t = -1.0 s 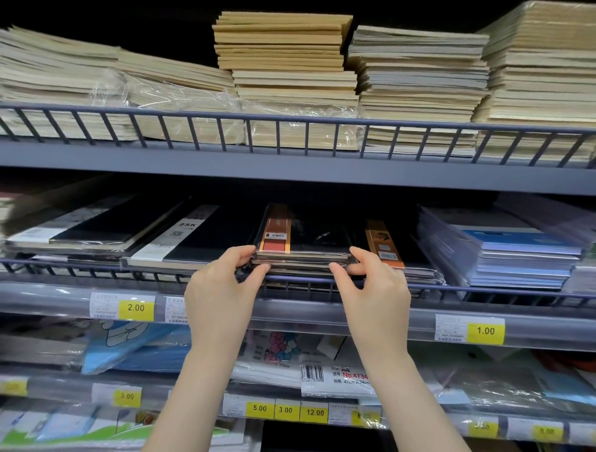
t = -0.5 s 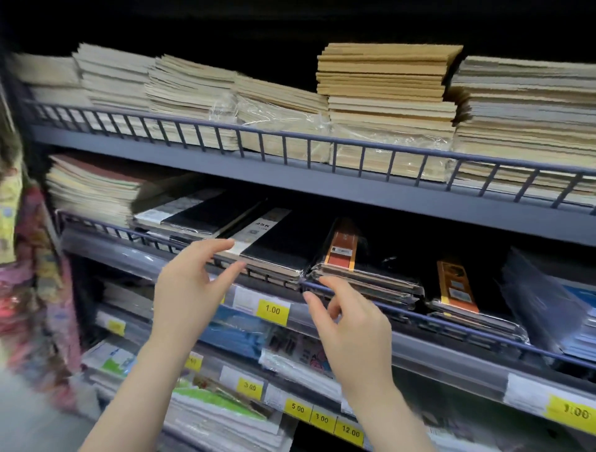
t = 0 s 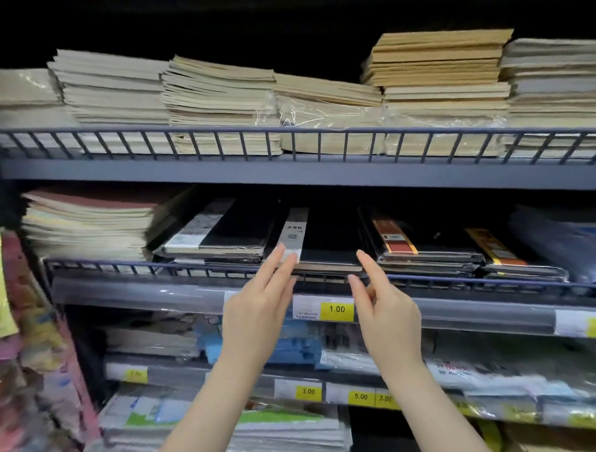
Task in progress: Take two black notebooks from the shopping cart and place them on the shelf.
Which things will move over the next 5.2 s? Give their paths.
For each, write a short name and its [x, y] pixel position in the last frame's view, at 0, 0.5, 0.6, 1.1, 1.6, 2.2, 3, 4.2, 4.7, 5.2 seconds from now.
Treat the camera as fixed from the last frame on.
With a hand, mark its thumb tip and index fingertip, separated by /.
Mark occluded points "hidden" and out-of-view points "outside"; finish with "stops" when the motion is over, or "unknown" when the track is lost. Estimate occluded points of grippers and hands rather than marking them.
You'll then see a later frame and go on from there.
left hand: [291, 276]/[291, 256] [282, 244]/[268, 255] [281, 243]/[269, 253] [282, 245]/[272, 253] [182, 255]/[163, 238] [181, 244]/[170, 244] [186, 245]/[171, 243] [188, 250]/[176, 237] [186, 251]/[171, 236] [182, 241]/[172, 238]
right hand: [350, 277]/[354, 248] [349, 261]/[349, 253] [347, 257]/[346, 252] [346, 260]/[345, 256] [241, 255]/[263, 242] [255, 239]/[262, 248] [257, 246]/[265, 247] [228, 283]/[263, 243] [226, 281]/[262, 243] [227, 277]/[261, 232]

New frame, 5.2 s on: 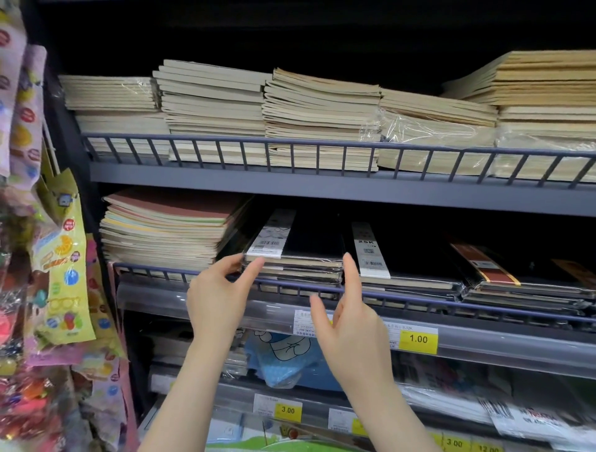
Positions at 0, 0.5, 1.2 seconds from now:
left hand: [260, 254]/[243, 250] [259, 258]/[234, 240] [376, 288]/[380, 269]
right hand: [312, 297]/[349, 250] [333, 298]/[366, 251] [411, 304]/[432, 260]

